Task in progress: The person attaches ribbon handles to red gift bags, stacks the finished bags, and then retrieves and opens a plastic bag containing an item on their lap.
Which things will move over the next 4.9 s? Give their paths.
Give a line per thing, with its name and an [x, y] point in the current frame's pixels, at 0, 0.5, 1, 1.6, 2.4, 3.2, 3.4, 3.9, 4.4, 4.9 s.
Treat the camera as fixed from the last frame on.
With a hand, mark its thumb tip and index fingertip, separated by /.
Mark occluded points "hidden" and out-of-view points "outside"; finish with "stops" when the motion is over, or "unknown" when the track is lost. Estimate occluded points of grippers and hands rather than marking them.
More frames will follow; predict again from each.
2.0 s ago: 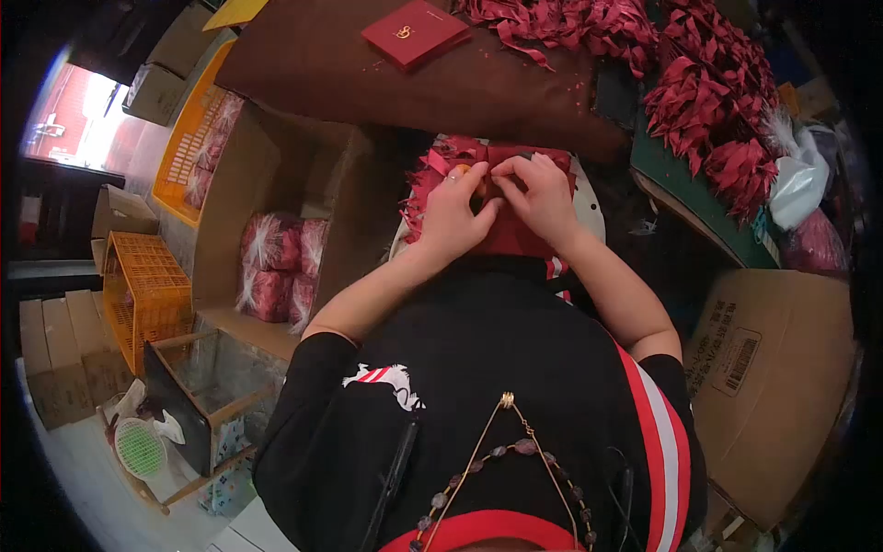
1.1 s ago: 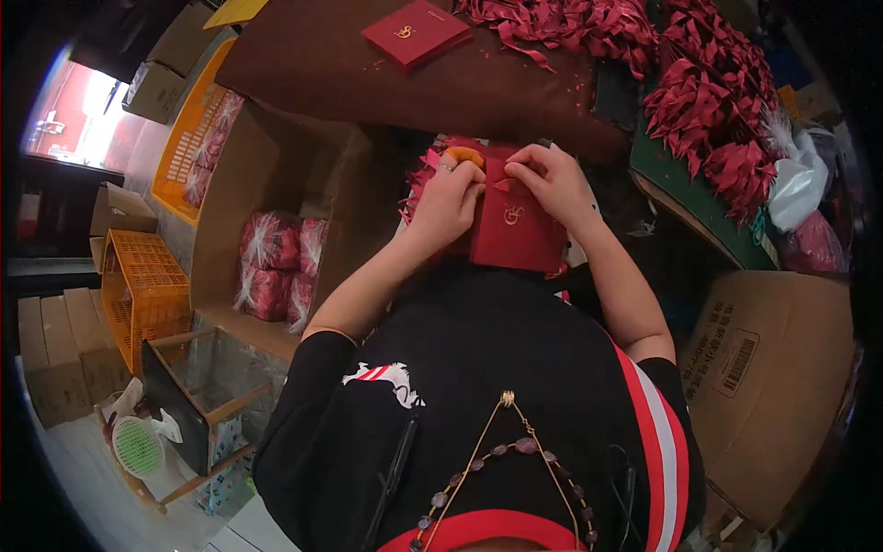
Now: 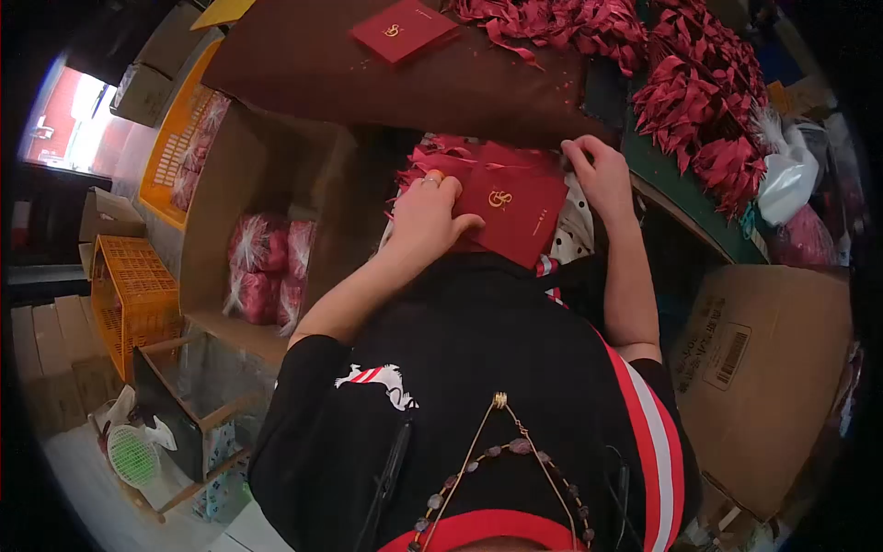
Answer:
red paper gift bag with gold logo: [508, 207] [509, 205] [510, 204] [489, 194] [491, 181] [495, 173] [491, 175] [512, 134] [485, 186] [480, 194]
red satin ribbon: [517, 167] [514, 164] [537, 149] [505, 159] [502, 162] [489, 196] [494, 198] [419, 135] [362, 173] hidden
left hand: [479, 221]/[453, 194] [478, 222]/[454, 194] [480, 222]/[454, 196] [462, 206]/[455, 181] [465, 204]/[465, 191] [455, 193]/[455, 183] [457, 193]/[457, 182] [357, 138]/[359, 132] [479, 192]/[469, 153] [475, 198]/[435, 152]
right hand: [567, 139]/[571, 150] [547, 143]/[545, 144] [618, 122]/[600, 108] [489, 199]/[495, 199] [473, 205]/[483, 208] [489, 206]/[505, 148] [491, 225]/[507, 128] [550, 164]/[536, 130] [497, 165]/[496, 121] [537, 75]/[546, 68]

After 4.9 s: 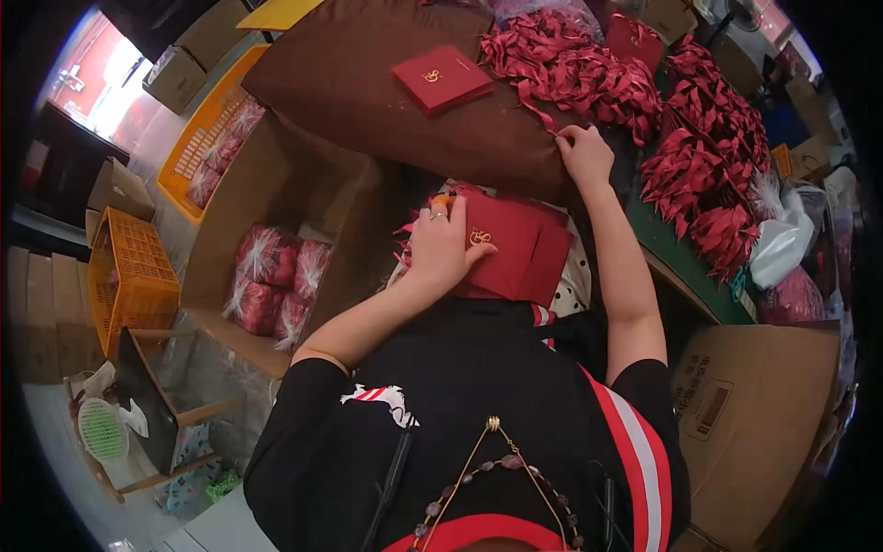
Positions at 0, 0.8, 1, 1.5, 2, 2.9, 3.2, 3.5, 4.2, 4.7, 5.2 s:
red paper gift bag with gold logo: [494, 244] [487, 252] [490, 253] [475, 255] [478, 258] [506, 265] [507, 265] [512, 263] [514, 258] [515, 244] [490, 243]
red satin ribbon: [535, 110] [569, 240] [539, 246] [517, 255] [504, 248] [481, 236] [492, 244] [462, 219] [518, 234] [528, 214] [496, 209]
left hand: [489, 248]/[458, 200] [476, 246]/[450, 207] [476, 246]/[448, 213] [467, 228]/[450, 207] [469, 228]/[461, 204] [469, 229]/[466, 220] [470, 229]/[471, 219] [419, 201]/[419, 196] [494, 279]/[470, 246] [490, 263]/[467, 217] [483, 250]/[464, 223]
right hand: [558, 139]/[566, 132] [623, 168]/[631, 158] [554, 191]/[550, 179] [486, 218]/[488, 211] [476, 219]/[482, 214] [482, 235]/[487, 231] [488, 226]/[491, 212] [504, 222]/[508, 217] [563, 223]/[572, 254] [588, 207]/[581, 200] [497, 243]/[505, 241]

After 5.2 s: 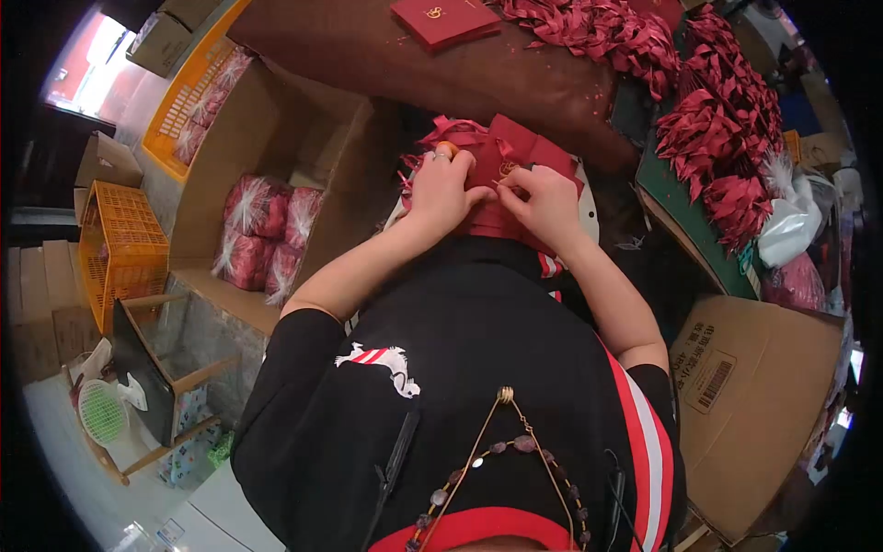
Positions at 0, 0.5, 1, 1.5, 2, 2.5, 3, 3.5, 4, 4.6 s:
red paper gift bag with gold logo: [497, 186] [493, 174] [499, 163] [498, 164] [501, 167] [500, 175] [504, 175] [521, 202] [519, 206] [532, 203]
red satin ribbon: [505, 149] [498, 141] [496, 143] [493, 139] [499, 140] [488, 163] [493, 155] [476, 159] [445, 173] hidden
left hand: [488, 193]/[468, 164] [479, 189]/[472, 168] [478, 188]/[477, 169] [482, 186]/[481, 168] [474, 186]/[484, 173] [479, 193]/[485, 180] [482, 194]/[487, 183] [477, 211]/[483, 202] [394, 177]/[397, 164] [453, 45]/[445, 20]
right hand: [505, 187]/[513, 185] [490, 191]/[499, 187] [493, 188]/[498, 183] [493, 183]/[501, 181] [495, 188]/[503, 185] [494, 201]/[500, 193] [495, 203]/[503, 193] [502, 243]/[527, 140] [497, 247]/[514, 146] [546, 51]/[535, 33]

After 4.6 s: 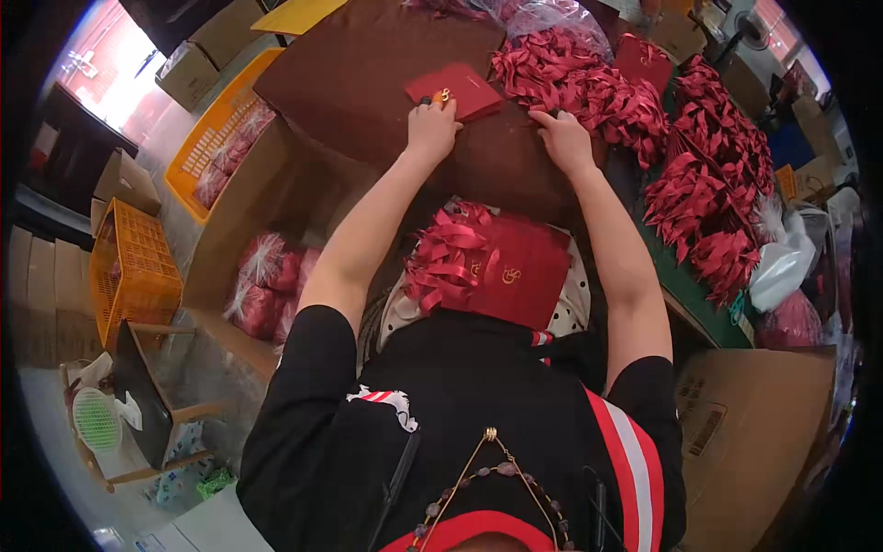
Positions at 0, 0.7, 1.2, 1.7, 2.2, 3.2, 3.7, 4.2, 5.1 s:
red paper gift bag with gold logo: [457, 91] [504, 175] [512, 243] [496, 268] [499, 280] [506, 286] [509, 286] [515, 287] [523, 284]
red satin ribbon: [541, 110] [566, 173] [546, 331] [543, 335] [533, 327] [525, 315] [526, 312] [526, 306] [526, 254]
left hand: [458, 125]/[451, 99] [466, 200]/[490, 184] [480, 263]/[501, 250] [488, 256]/[479, 219] [489, 256]/[483, 227] [497, 267]/[497, 240] [502, 270]/[500, 241] [493, 266]/[501, 248] [487, 241]/[472, 217]
right hand: [541, 130]/[532, 112] [591, 183]/[589, 179] [547, 242]/[544, 241] [501, 265]/[501, 260] [512, 241]/[517, 237] [508, 251]/[510, 249] [511, 247]/[507, 249] [511, 256]/[524, 234] [537, 229]/[530, 231]

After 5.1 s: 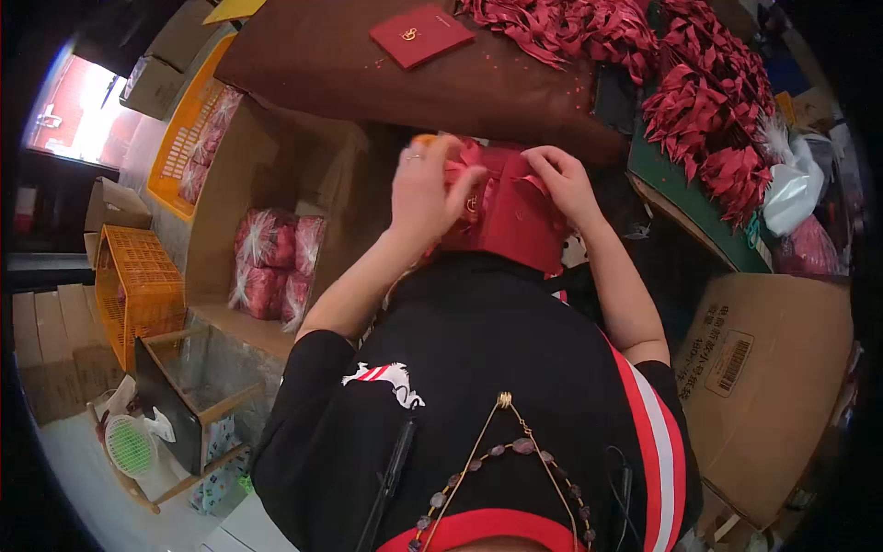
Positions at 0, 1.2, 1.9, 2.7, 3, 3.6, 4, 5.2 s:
red paper gift bag with gold logo: [524, 214] [527, 201] [525, 199] [506, 194] [504, 189] [501, 177] [502, 184] [520, 155]
red satin ribbon: [521, 179] [531, 185] [529, 180] [524, 165] [519, 168] [512, 151] [511, 163] [439, 148]
left hand: [476, 171]/[456, 148] [498, 222]/[483, 184] [498, 213]/[478, 181] [485, 203]/[482, 188] [485, 203]/[484, 198] [488, 201]/[488, 195] [482, 199]/[486, 183] [415, 148]/[401, 113]
right hand: [531, 154]/[524, 157] [579, 213]/[584, 244] [571, 174]/[559, 163] [502, 204]/[509, 200] [499, 210]/[505, 204] [498, 200]/[506, 197] [499, 205]/[505, 198] [542, 191]/[539, 180]

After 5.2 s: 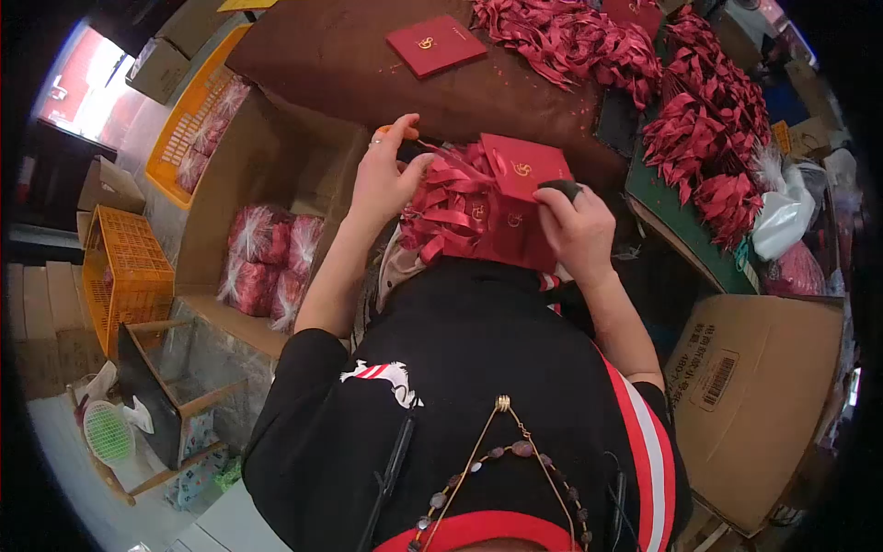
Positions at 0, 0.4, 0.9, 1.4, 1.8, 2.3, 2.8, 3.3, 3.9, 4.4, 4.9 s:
red paper gift bag with gold logo: [528, 170] [519, 186] [513, 214] [515, 217] [512, 218] [500, 223] [499, 228] [503, 231] [509, 226] [510, 232] [517, 224]
red satin ribbon: [450, 156] [472, 224] hidden hidden hidden hidden hidden hidden hidden hidden hidden
red satin ribbon: hidden hidden [562, 80] [587, 32] [661, 141] [511, 185] [579, 230] [578, 225] [576, 221] [497, 203] [525, 200]
left hand: [426, 155]/[417, 119] [486, 200]/[473, 142] [486, 210]/[483, 165] [499, 223]/[482, 183] [496, 222]/[469, 173] [486, 208]/[469, 180] [485, 206]/[479, 177] [490, 212]/[483, 182] [477, 199]/[479, 184] [443, 167]/[442, 168] [500, 243]/[493, 200]
right hand: [546, 206]/[544, 195] [558, 174]/[549, 164] [565, 91]/[573, 88] [614, 12]/[613, 4] [725, 53]/[725, 34] [506, 186]/[509, 178] [499, 193]/[502, 186] [500, 194]/[501, 187] [492, 200]/[501, 198] [490, 228]/[504, 177] [579, 178]/[585, 193]

